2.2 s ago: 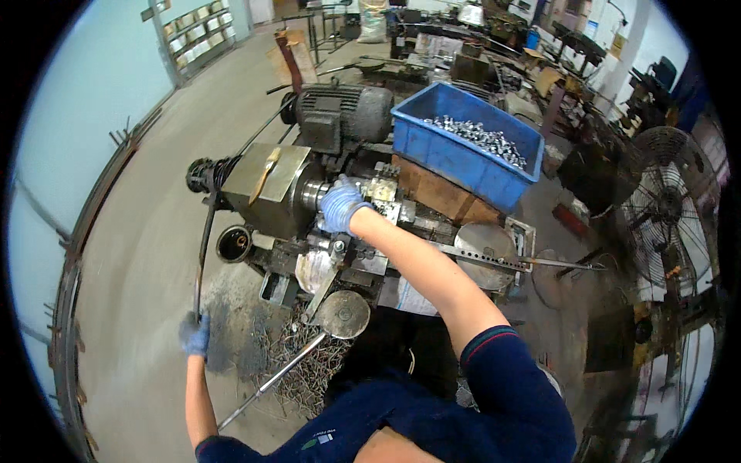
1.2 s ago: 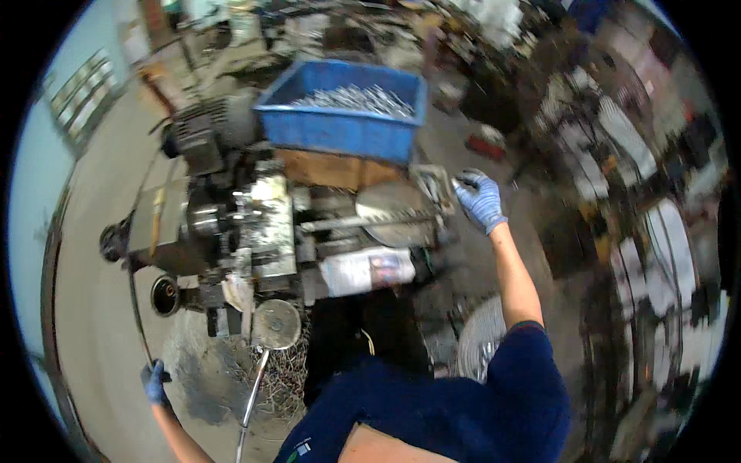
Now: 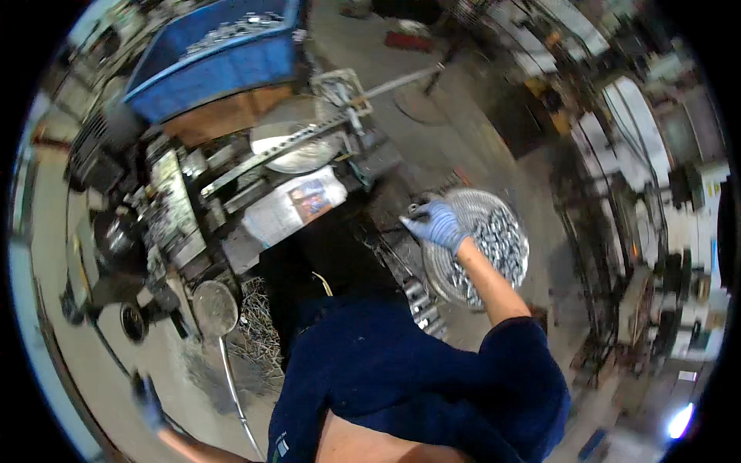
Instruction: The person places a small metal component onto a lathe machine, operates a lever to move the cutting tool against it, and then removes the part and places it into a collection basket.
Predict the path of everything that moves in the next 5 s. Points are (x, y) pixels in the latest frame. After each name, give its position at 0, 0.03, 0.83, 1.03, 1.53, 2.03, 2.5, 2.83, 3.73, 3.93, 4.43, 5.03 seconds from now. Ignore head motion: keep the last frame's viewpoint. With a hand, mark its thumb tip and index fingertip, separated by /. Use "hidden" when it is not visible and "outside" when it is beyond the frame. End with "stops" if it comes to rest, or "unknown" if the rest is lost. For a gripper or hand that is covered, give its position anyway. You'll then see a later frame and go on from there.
long curved metal lever: (125, 373) (150, 428) (150, 428) (150, 428) (147, 392) (140, 394) (140, 404) (138, 411) stops
steel lever with large round hub: (399, 82) (399, 82) (399, 82) (399, 82) (399, 82) (399, 82) (399, 82) (399, 82) (399, 82) (399, 82) (392, 82) (426, 124)
lathe tool carriage: (174, 211) (174, 211) (174, 211) (174, 211) (174, 211) (174, 211) (174, 211) (174, 211) (174, 211) (174, 211) (174, 211) (162, 229)
small shiny metal fitting: (415, 210) (397, 205) (180, 273) (168, 280) (138, 231) (128, 232) (127, 228) (135, 226) stops
left hand: (148, 384)/(138, 377) (141, 369)/(134, 359) (175, 274)/(184, 275) (146, 315)/(150, 307) (178, 416)/(187, 417) (175, 404)/(180, 410) (161, 414)/(161, 414) (160, 416)/(160, 417) (155, 351)/(156, 349) (196, 316)/(190, 312) (186, 341)/(182, 339) (252, 365)/(246, 363)
right hand: (401, 224)/(413, 217) (387, 219)/(398, 211) (198, 314)/(187, 292) (169, 307)/(172, 277) (146, 252)/(142, 219) (125, 247)/(133, 221) (122, 242)/(133, 221) (104, 218)/(111, 201) (377, 127)/(384, 125) (374, 143)/(386, 140) (382, 107)/(391, 80) (407, 127)/(421, 120)

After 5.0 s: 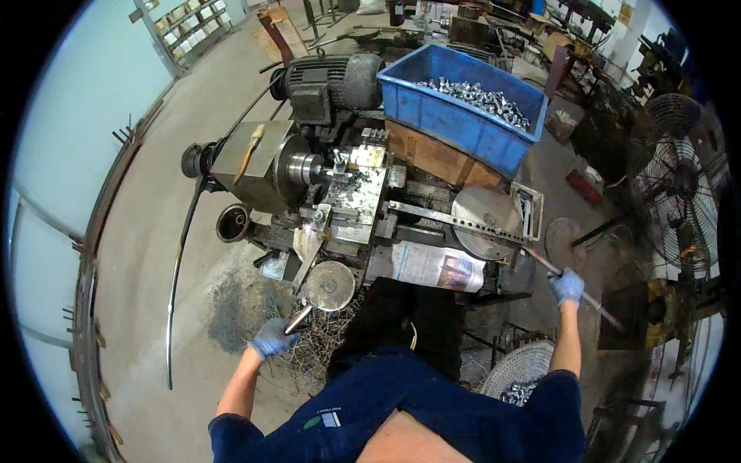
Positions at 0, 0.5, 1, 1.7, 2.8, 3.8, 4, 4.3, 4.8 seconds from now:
long curved metal lever: (176, 272) (176, 272) (176, 272) (176, 272) (171, 262) (183, 278) (191, 287) (192, 287) (193, 275)
steel lever with large round hub: (567, 284) (548, 314) (570, 274) (570, 233) stops
left hand: (300, 338)/(295, 332) (298, 333)/(293, 326) (296, 336)/(296, 329) (265, 264)/(256, 259) (187, 262)/(185, 255) (189, 295)/(193, 308) (208, 304)/(204, 311) (211, 307)/(200, 306) (207, 285)/(202, 288)
right hand: (551, 275)/(563, 276) (535, 300)/(546, 305) (552, 259)/(563, 262) (516, 297)/(532, 291) (338, 187)/(334, 164) (318, 197)/(334, 177) (315, 197)/(330, 178) (322, 182)/(339, 165) (464, 129)/(479, 102)

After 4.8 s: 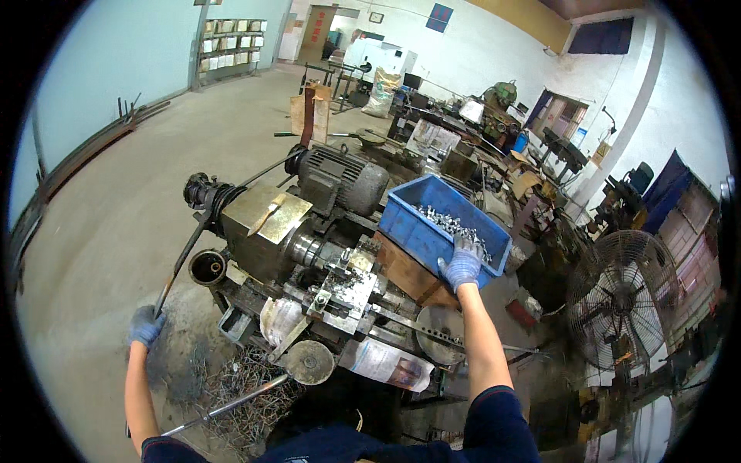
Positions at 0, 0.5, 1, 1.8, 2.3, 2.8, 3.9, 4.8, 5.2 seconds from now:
long curved metal lever: (161, 301) (164, 299) (155, 266) (153, 267) (192, 329) (192, 329) (155, 308) (123, 290) (124, 279)
small shiny metal fitting: hidden hidden hidden (455, 457) (379, 369) (371, 360) (315, 260) (325, 252) (322, 257)
left hand: (162, 316)/(155, 316) (165, 314)/(161, 314) (148, 293)/(146, 293) (142, 299)/(132, 283) (369, 358)/(374, 362) (368, 352)/(375, 357) (150, 340)/(147, 344) (115, 295)/(115, 289) (117, 289)/(112, 288)
right hand: (441, 256)/(458, 236) (439, 262)/(460, 240) (491, 422)/(493, 431) (448, 454)/(457, 459) (379, 401)/(384, 380) (361, 392)/(368, 373) (307, 275)/(320, 259) (320, 243)/(325, 245) (326, 252)/(330, 249)

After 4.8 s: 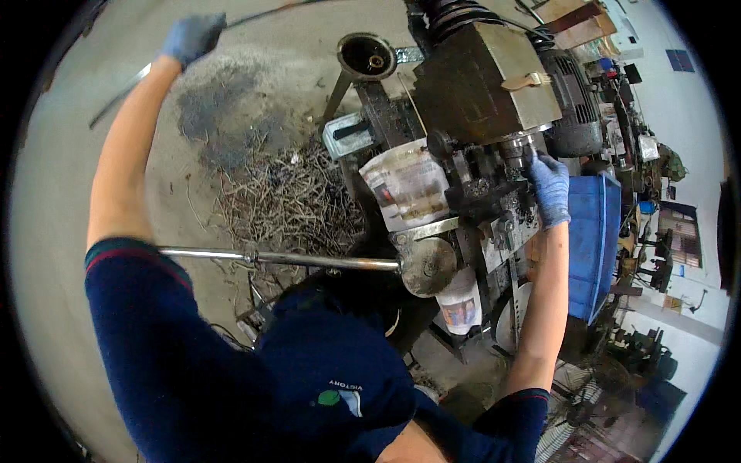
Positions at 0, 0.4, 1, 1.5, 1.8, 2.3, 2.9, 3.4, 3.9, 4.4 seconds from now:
long curved metal lever: (232, 25) (242, 13) (284, 32) stops
chrome lever with small round hub: (289, 258) (289, 258) (289, 258) (289, 258) (289, 258) (304, 234) (314, 239) (331, 248) (333, 260) (333, 260)
steel lever with large round hub: (525, 364) (525, 364) (525, 364) (525, 364) (517, 358) (473, 386) (458, 385) (517, 352) stops
lathe tool carriage: (504, 226) (504, 226) (504, 226) (504, 226) (504, 226) (520, 229) (520, 227) (509, 222) (496, 208) (496, 208)
small black switch handle: hidden hidden hidden (348, 104) (349, 119) (349, 119) (349, 119) (349, 119) (341, 113) (339, 117)
left hand: (213, 29)/(218, 22) (220, 23)/(213, 21) (322, 75)/(315, 65) (336, 116)/(336, 113) (314, 148)/(318, 135) (317, 243)/(318, 229) (318, 237)/(319, 225) (321, 247)/(311, 232) (339, 122)/(331, 112) (336, 129)/(332, 118)
right hand: (527, 153)/(526, 156) (535, 175)/(537, 174) (530, 343)/(530, 342) (507, 359)/(509, 359) (505, 351)/(521, 349) (475, 373)/(476, 380) (463, 372)/(465, 379) (512, 339)/(526, 345) (458, 360)/(461, 364) (512, 340)/(514, 339)

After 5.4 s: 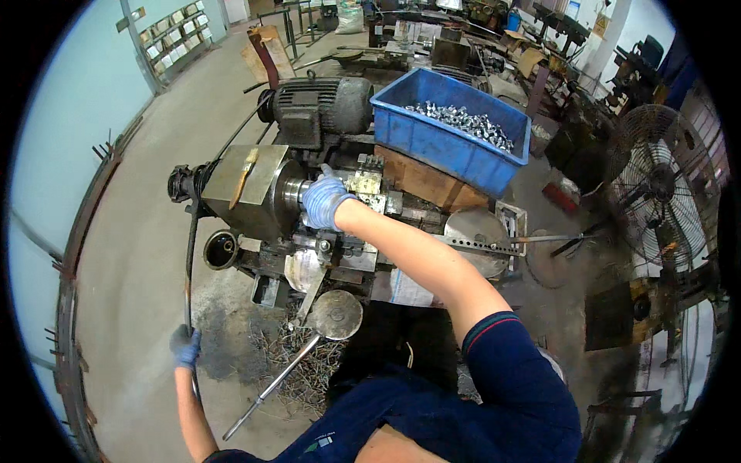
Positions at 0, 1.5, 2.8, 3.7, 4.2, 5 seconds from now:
long curved metal lever: (188, 299) hidden (180, 330) (180, 330) (180, 330) (166, 306)
small shiny metal fitting: hidden hidden (534, 367) (391, 285) (322, 198) (321, 188)
left hand: (196, 331)/(192, 336) (235, 246)/(232, 253) (187, 299)/(180, 297) (395, 278)/(389, 288) (215, 282)/(218, 285) (167, 325)/(165, 321)
right hand: (312, 220)/(316, 203) (516, 396)/(524, 403) (532, 364)/(533, 368) (387, 325)/(387, 300) (318, 226)/(333, 204) (304, 202)/(315, 187)

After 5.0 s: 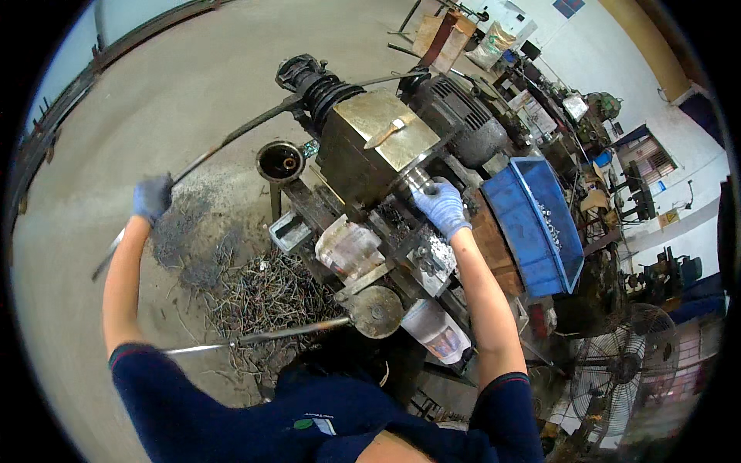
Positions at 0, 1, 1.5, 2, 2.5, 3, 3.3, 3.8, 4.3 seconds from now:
chrome lever with small round hub: (269, 336) (269, 336) (269, 336) (276, 319) (275, 319) (290, 319) (294, 331) stops
steel lever with large round hub: (538, 354) (538, 354) (531, 360) (493, 407) (489, 404) (534, 355) (541, 360) stops
lathe tool carriage: (426, 255) (426, 255) (426, 255) (434, 244) (437, 245) (451, 250) stops
small black switch handle: hidden (273, 204) (292, 222) (292, 222) (292, 222) (292, 222) (292, 222) (295, 225) hidden
left hand: (168, 190)/(168, 185) (278, 216)/(272, 213) (276, 273)/(276, 260) (290, 323)/(288, 314) (282, 322)/(277, 315) (292, 329)/(280, 318) (272, 232)/(265, 221) (298, 232)/(286, 228) (251, 188)/(248, 183)
right hand: (409, 191)/(423, 186) (518, 334)/(521, 336) (520, 358)/(532, 353) (487, 390)/(487, 399) (479, 389)/(484, 395) (521, 348)/(538, 345) (487, 364)/(504, 366) (462, 389)/(467, 391) (469, 255)/(482, 246)

